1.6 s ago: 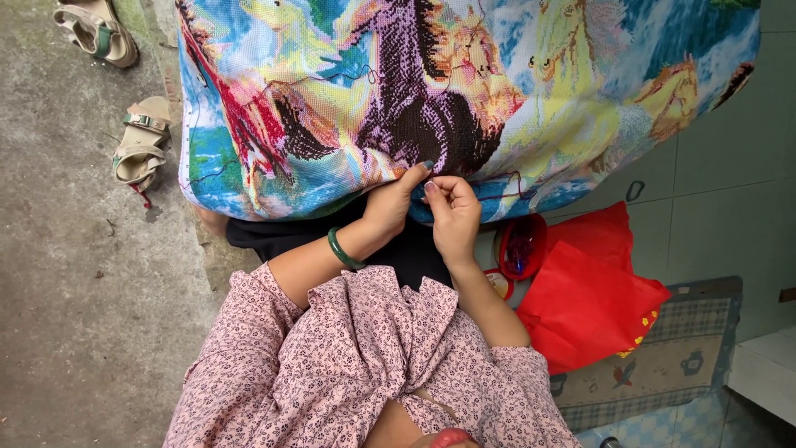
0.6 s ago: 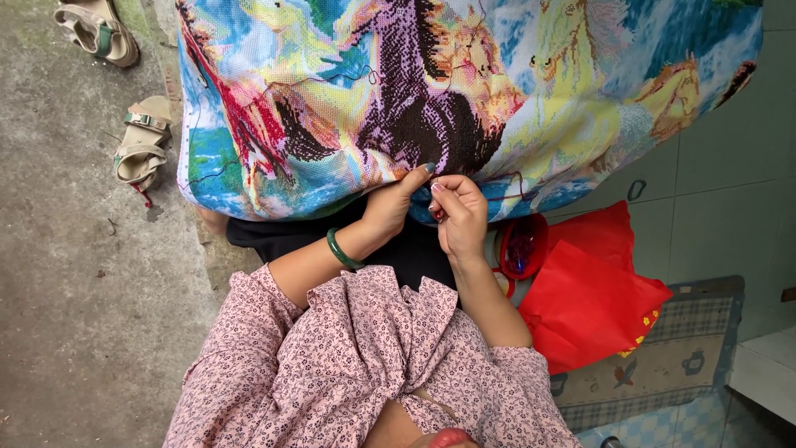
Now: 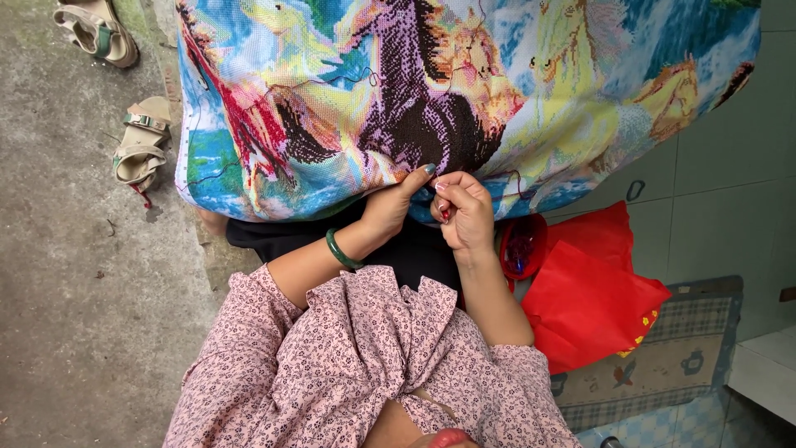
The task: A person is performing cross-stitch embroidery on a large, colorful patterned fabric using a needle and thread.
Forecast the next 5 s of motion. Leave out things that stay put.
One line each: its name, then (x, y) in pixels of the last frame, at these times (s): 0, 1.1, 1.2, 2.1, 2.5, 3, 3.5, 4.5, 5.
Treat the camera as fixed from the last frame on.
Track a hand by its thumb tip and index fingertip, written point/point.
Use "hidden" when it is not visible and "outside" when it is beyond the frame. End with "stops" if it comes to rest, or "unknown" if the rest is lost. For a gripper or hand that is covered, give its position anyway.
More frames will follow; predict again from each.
needle with dark red thread: (434, 183) (434, 180) (432, 179) (432, 183) (430, 184) (432, 182) (432, 180) (435, 179) (437, 166)
left hand: (437, 164)/(424, 161) (438, 163)/(424, 157) (440, 160)/(425, 158) (439, 165)/(425, 162) (439, 163)/(426, 160) (439, 166)/(427, 166) (433, 160)/(423, 162) (434, 162)/(425, 160) (433, 145)/(417, 149)
right hand: (439, 186)/(436, 181) (438, 184)/(435, 180) (435, 183)/(435, 180) (434, 184)/(433, 185) (436, 184)/(434, 184) (436, 183)/(437, 183) (435, 181)/(433, 184) (439, 180)/(436, 183) (440, 164)/(441, 152)

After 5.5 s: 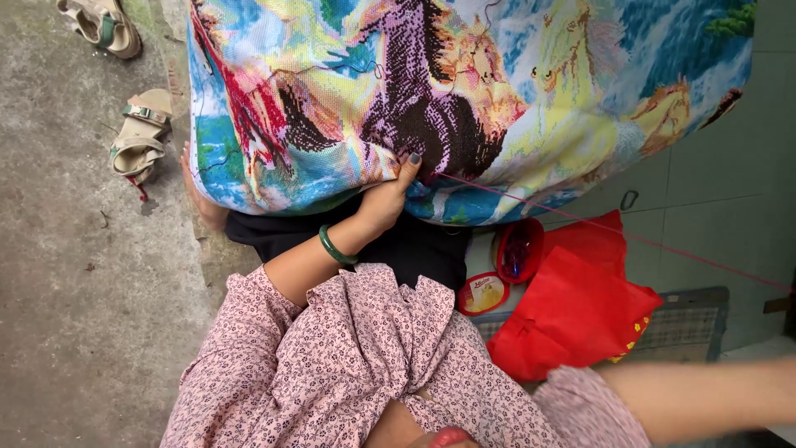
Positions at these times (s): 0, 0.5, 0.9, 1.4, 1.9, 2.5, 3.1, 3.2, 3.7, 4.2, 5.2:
needle with dark red thread: (622, 234) (512, 210) (440, 194) (431, 184) (429, 184) (432, 185) (431, 183) (430, 184) (435, 184) stops
left hand: (424, 146)/(412, 149) (421, 146)/(409, 149) (431, 166)/(416, 156) (428, 165)/(418, 160) (430, 163)/(419, 159) (431, 167)/(420, 161) (438, 166)/(427, 158) (440, 163)/(429, 157) (441, 165)/(430, 161) (439, 166)/(431, 167) (440, 168)/(431, 169)

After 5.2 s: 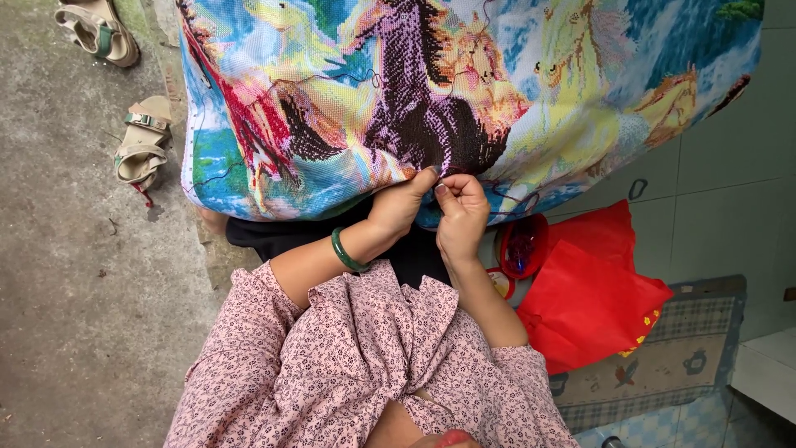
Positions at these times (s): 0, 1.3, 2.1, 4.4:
needle with dark red thread: (439, 182) (440, 180) (470, 175) (745, 213)
left hand: (440, 165)/(431, 166) (446, 165)/(433, 161) (435, 156)/(425, 158) (430, 163)/(413, 156)
right hand: (437, 182)/(442, 180) (438, 179)/(442, 180) (460, 173)/(487, 152) outside

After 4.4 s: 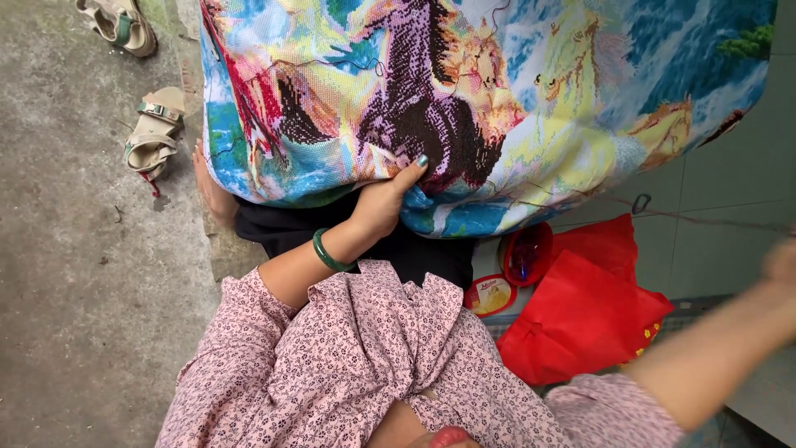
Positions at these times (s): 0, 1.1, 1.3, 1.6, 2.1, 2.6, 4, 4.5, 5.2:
needle with dark red thread: (746, 225) (440, 190) (441, 190) (442, 189) (439, 189) (440, 189) (447, 176) (458, 188) (473, 202)
left hand: (437, 162)/(421, 155) (447, 181)/(434, 181) (448, 183)/(436, 182) (446, 185)/(436, 179) (447, 174)/(432, 171) (445, 180)/(431, 175) (453, 163)/(437, 166) (452, 150)/(431, 156) (435, 161)/(421, 163)
right hand: outside (441, 196)/(442, 192) (442, 195)/(443, 191) (443, 193)/(444, 190) (439, 192)/(440, 193) (440, 192)/(442, 193) (445, 176)/(456, 171) unknown

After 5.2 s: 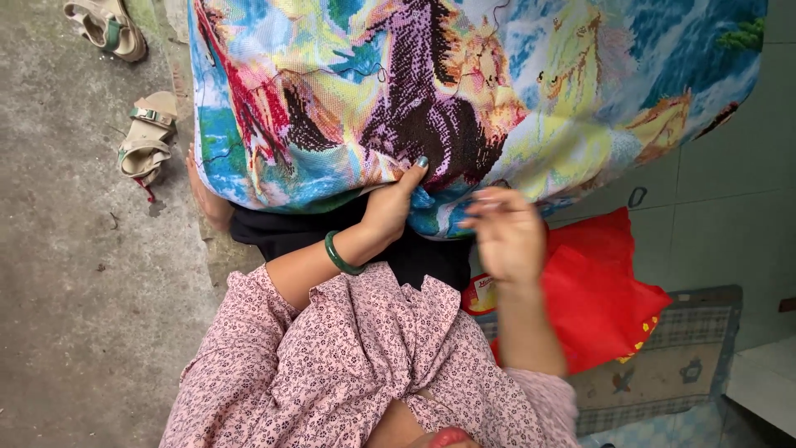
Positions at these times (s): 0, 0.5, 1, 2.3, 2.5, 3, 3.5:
needle with dark red thread: (470, 202) (431, 188) stops
left hand: (431, 160)/(418, 162) (436, 176)/(426, 169) (435, 172)/(426, 170) (439, 171)/(425, 167) (438, 173)/(425, 168) (436, 171)/(424, 167) (432, 177)/(425, 172)
right hand: (500, 206)/(501, 200) (436, 194)/(436, 188) stops

